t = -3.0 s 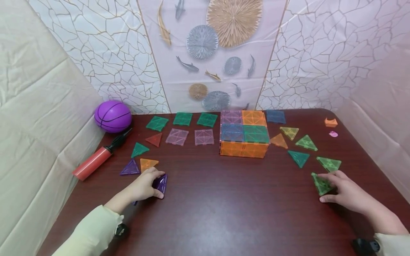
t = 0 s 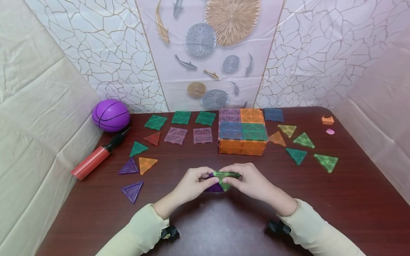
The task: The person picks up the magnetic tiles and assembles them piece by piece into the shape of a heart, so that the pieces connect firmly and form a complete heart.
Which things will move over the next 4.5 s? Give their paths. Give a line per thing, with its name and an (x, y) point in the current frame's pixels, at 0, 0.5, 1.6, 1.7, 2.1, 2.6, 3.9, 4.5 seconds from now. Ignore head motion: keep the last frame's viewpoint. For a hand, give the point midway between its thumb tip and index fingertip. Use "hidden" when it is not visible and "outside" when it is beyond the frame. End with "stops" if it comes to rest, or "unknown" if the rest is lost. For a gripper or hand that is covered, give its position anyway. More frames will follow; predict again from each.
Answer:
purple triangle tile: (215, 186) (204, 183) (195, 180) (195, 180) (195, 180) (195, 180) (206, 178) (203, 168)
light green triangle tile: (226, 178) (215, 174) (207, 169) (207, 169) (206, 169) (207, 168) (217, 170) (213, 163)
dark green triangle tile: (297, 155) (297, 155) (296, 155) (296, 155) (298, 154) (286, 158) (230, 172) (223, 165)
left hand: (222, 179) (211, 175) (202, 170) (202, 171) (202, 170) (203, 170) (213, 172) (210, 164)
right hand: (224, 177) (256, 163) (295, 155) (295, 155) (296, 155) (285, 156) (230, 171) (224, 164)

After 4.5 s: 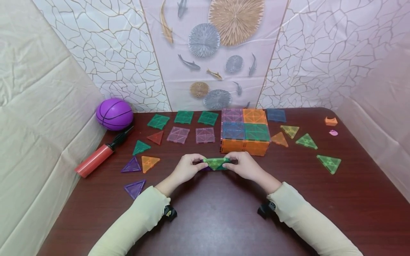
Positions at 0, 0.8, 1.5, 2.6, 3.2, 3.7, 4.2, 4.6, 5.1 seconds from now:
purple triangle tile: (135, 189) (135, 189) (135, 189) (135, 189) (136, 187) (144, 184) (175, 177) (199, 182) (211, 187)
light green triangle tile: (330, 163) (330, 163) (330, 163) (330, 163) (329, 163) (312, 159) (264, 163) (239, 177) (226, 186)
left hand: (213, 164) (213, 163) (179, 168) (144, 189) (145, 187) (152, 178) (183, 174) (206, 177) (218, 182)
right hand: (226, 163) (227, 163) (275, 157) (336, 164) (331, 163) (313, 157) (265, 161) (241, 175) (229, 185)

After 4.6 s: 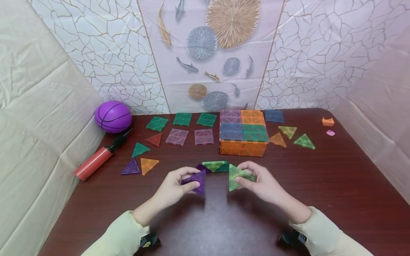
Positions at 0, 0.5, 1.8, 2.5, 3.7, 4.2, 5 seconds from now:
purple triangle tile: (197, 182) (209, 187) (220, 188) (221, 187) (216, 183) (213, 187) (211, 185)
light green triangle tile: (237, 177) (225, 186) (235, 192) (236, 191) (229, 188) (226, 189) (224, 185)
purple triangle tile: (131, 168) (131, 168) (133, 166) (131, 167) (186, 187) (199, 190) (199, 187)
left hand: (205, 178) (217, 183) (150, 162) (137, 167) (188, 186) (203, 191) (209, 188)
right hand: (239, 175) (227, 185) (231, 187) (232, 186) (227, 182) (223, 185) (222, 185)

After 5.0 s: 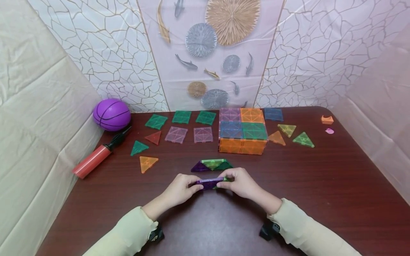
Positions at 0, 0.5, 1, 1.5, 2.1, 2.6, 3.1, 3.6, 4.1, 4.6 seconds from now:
blue square tile: (274, 114) (274, 114) (274, 114) (274, 114) (271, 114) (269, 117) (271, 117) (276, 111) (273, 115) (254, 157)
right hand: (221, 183) (223, 183) (260, 128) (279, 111) (271, 121) (271, 119) (277, 119) (283, 111) (284, 121) (258, 158)

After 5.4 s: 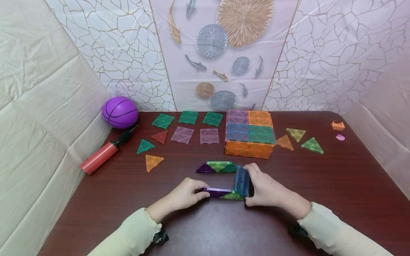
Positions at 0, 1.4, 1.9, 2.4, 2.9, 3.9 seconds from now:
pink square tile: (209, 136) (209, 136) (209, 136) (209, 136) (208, 144) (210, 144)
left hand: (214, 193) (219, 168) (220, 167) (212, 143) (212, 153) (213, 145)

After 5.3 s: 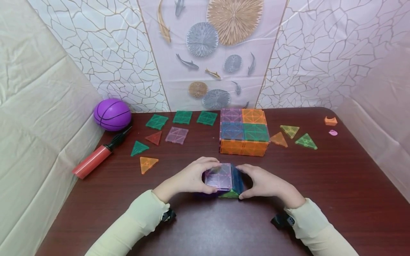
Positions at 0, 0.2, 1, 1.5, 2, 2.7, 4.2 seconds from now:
pink square tile: (177, 135) (177, 135) (179, 135) (190, 148) (190, 150) (191, 172) (197, 177)
left hand: (223, 177) (223, 175) (190, 139) (195, 147) (197, 147) (199, 169) (207, 175)

